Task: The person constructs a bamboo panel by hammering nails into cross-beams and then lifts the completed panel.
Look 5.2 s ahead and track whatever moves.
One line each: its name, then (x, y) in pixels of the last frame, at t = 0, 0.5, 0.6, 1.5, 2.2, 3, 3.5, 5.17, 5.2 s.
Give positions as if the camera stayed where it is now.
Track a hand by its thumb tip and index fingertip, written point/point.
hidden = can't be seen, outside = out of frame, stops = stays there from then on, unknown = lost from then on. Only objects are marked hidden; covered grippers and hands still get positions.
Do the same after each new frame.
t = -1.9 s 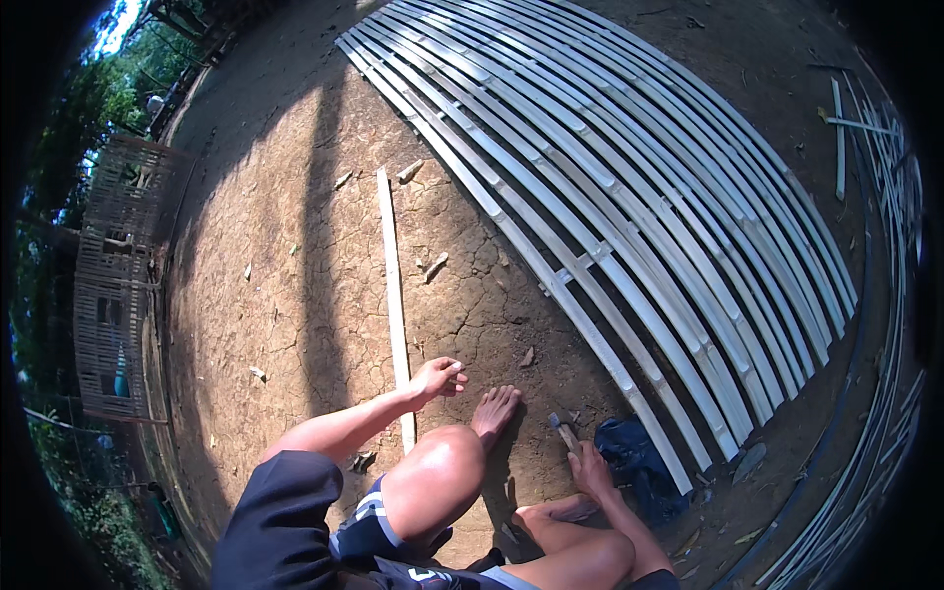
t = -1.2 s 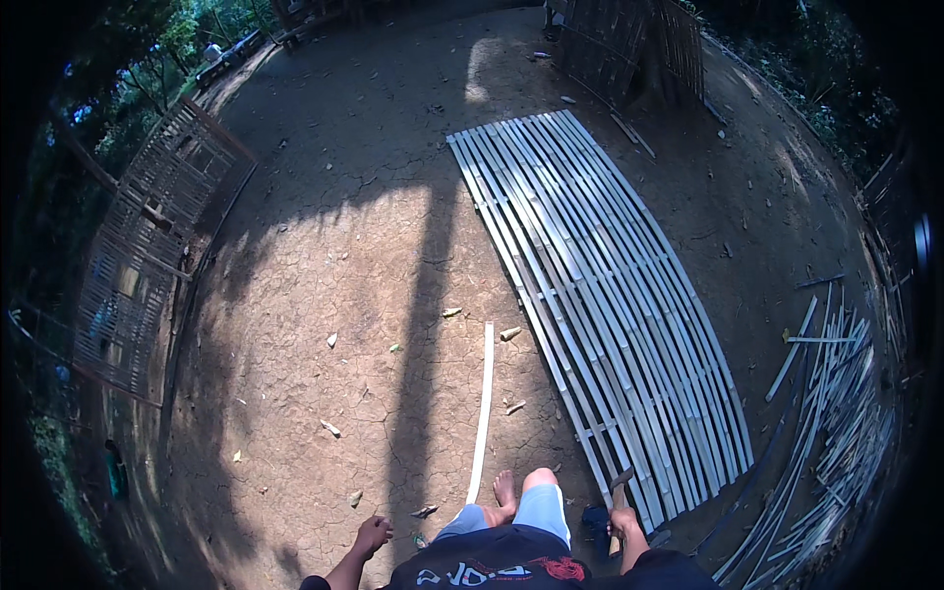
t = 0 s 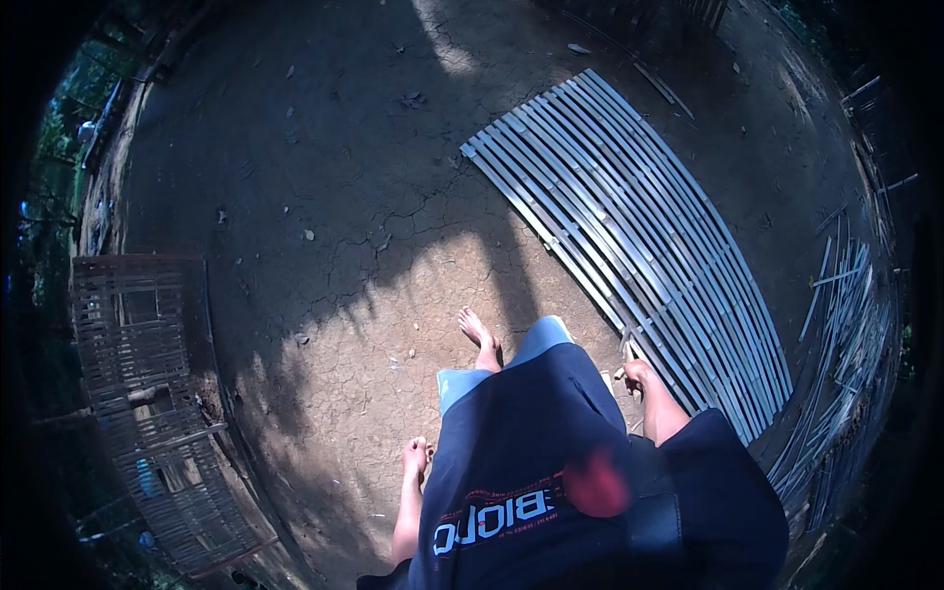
wooden-handled hatchet: (630, 358) (527, 289) (500, 242) (442, 238) (440, 254) (450, 201) (460, 189) (464, 169) (468, 166)
left hand: (421, 436)/(423, 439) (296, 108)/(301, 110) (314, 124)/(315, 128) (442, 120)/(441, 127) (485, 142)/(485, 141) (468, 143)/(477, 134) (458, 152)/(468, 137) (454, 156)/(467, 148) (454, 156)/(467, 148)
right hand: (628, 369)/(626, 377) (522, 294)/(520, 306) (496, 247)/(495, 258) (433, 233)/(432, 243) (428, 244)/(429, 256) (421, 197)/(422, 205) (451, 189)/(454, 196) (456, 172)/(455, 182) (459, 169)/(457, 180)

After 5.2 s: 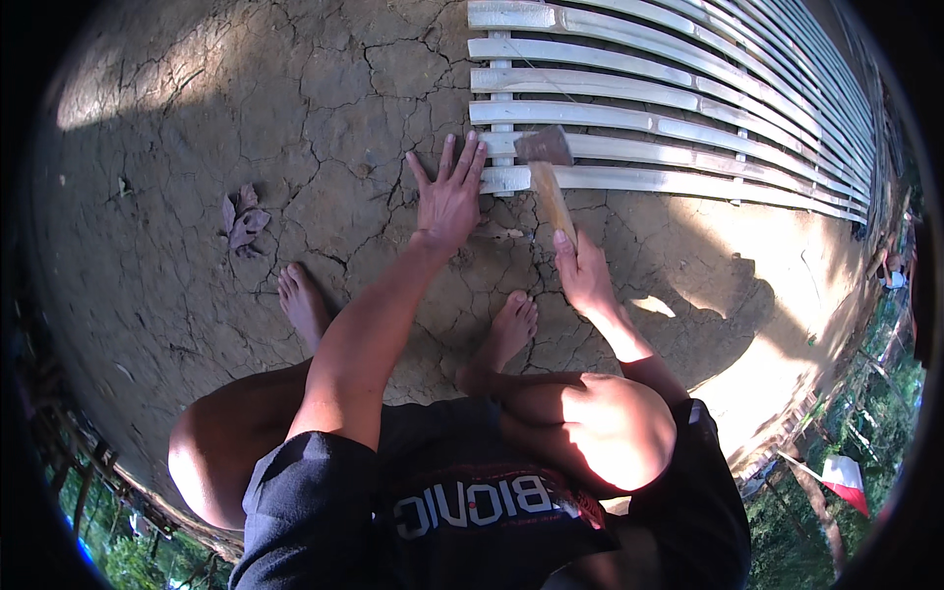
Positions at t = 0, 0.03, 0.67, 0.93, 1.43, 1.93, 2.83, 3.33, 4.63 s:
wooden-handled hatchet: (553, 201) (557, 189) (552, 186) (550, 181) (551, 173) (562, 175) (563, 133) (559, 140) (551, 113)
left hand: (476, 181)/(484, 141) (476, 181)/(484, 141) (476, 183)/(483, 143) (473, 184)/(482, 140) (474, 185)/(483, 146) (474, 184)/(483, 142) (479, 181)/(476, 118) (480, 181)/(477, 117) (470, 119)/(482, 85)
right hand: (560, 233)/(565, 243) (562, 224)/(566, 236) (555, 215)/(567, 226) (556, 214)/(569, 222) (574, 202)/(591, 196) (573, 204)/(586, 207) (584, 160)/(602, 164) (573, 168)/(587, 169) (557, 136)/(567, 153)

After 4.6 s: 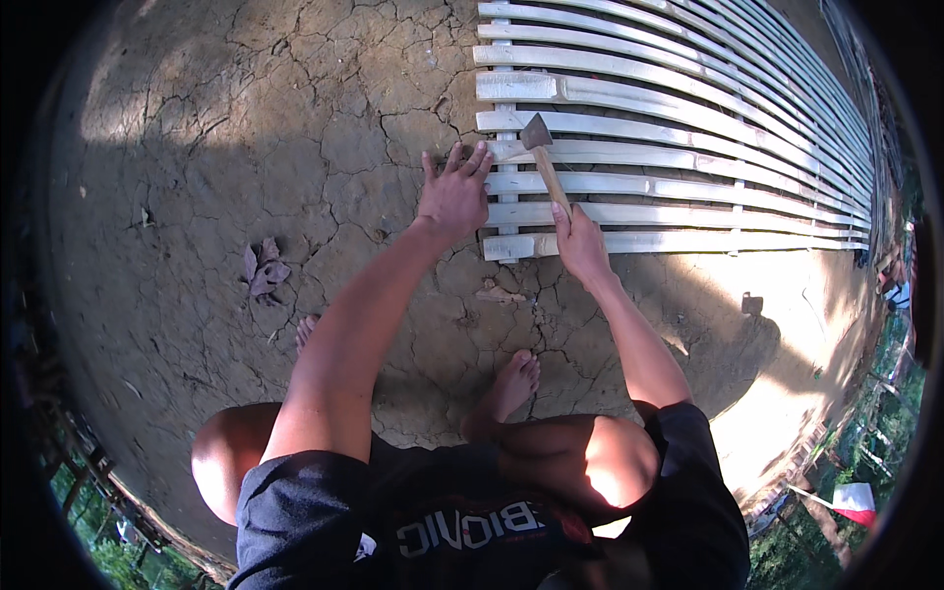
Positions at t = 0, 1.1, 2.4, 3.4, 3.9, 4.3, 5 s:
wooden-handled hatchet: (550, 178) (562, 167) (547, 185) (548, 141) (559, 137) (562, 139) (558, 87)
left hand: (475, 186)/(486, 151) (466, 190)/(485, 154) (468, 171)/(486, 135) (466, 176)/(481, 128) (464, 177)/(484, 126) (466, 174)/(481, 126) (478, 137)/(487, 102)
right hand: (556, 202)/(566, 216) (580, 176)/(581, 207) (561, 208)/(571, 228) (563, 171)/(577, 181) (580, 161)/(599, 167) (572, 168)/(584, 182) (569, 116)/(574, 136)

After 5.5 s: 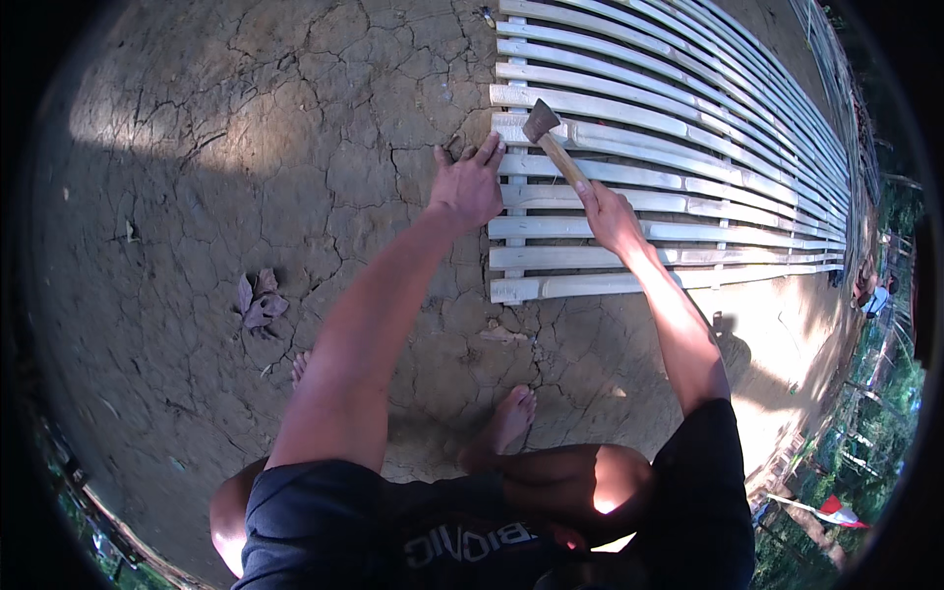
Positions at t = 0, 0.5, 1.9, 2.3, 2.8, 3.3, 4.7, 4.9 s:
wooden-handled hatchet: (563, 162) (557, 167) (584, 119) (574, 127) (580, 86) (572, 74) (566, 61) (562, 85)
left hand: (487, 177)/(496, 140) (485, 184)/(492, 148) (491, 112)/(484, 114) (495, 104)/(486, 104) (494, 110)/(483, 113) (497, 114)/(486, 118) (493, 64)/(480, 73) (503, 64)/(489, 70)
right hand: (579, 185)/(588, 202) (568, 183)/(574, 206) (597, 140)/(604, 161) (589, 145)/(597, 168) (600, 93)/(620, 113) (589, 87)/(603, 105) (584, 80)/(592, 110) (573, 98)/(586, 125)

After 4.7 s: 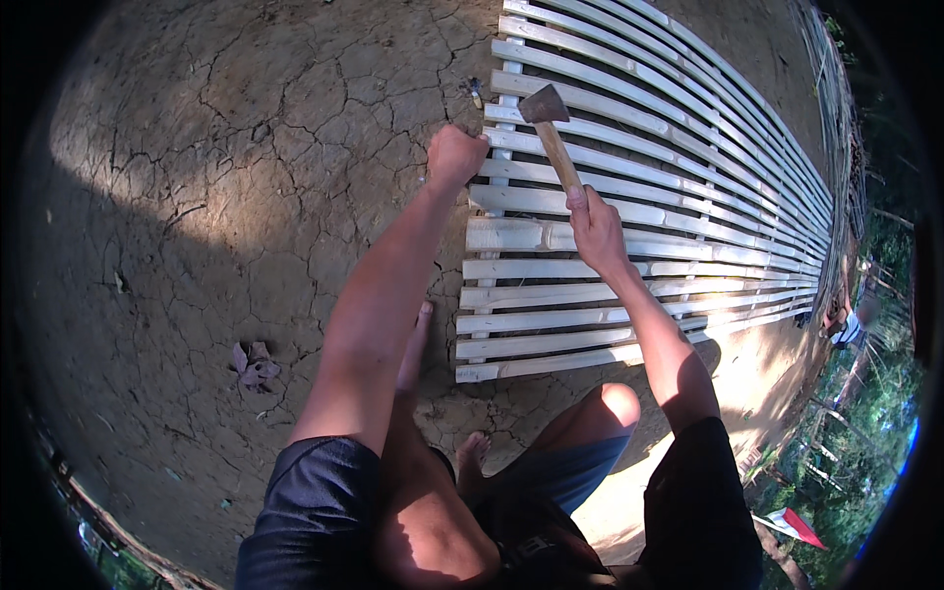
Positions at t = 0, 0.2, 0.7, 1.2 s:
right hand: (572, 189)/(576, 212) (559, 194)/(569, 215) (577, 173)/(599, 186) (572, 167)/(597, 186)

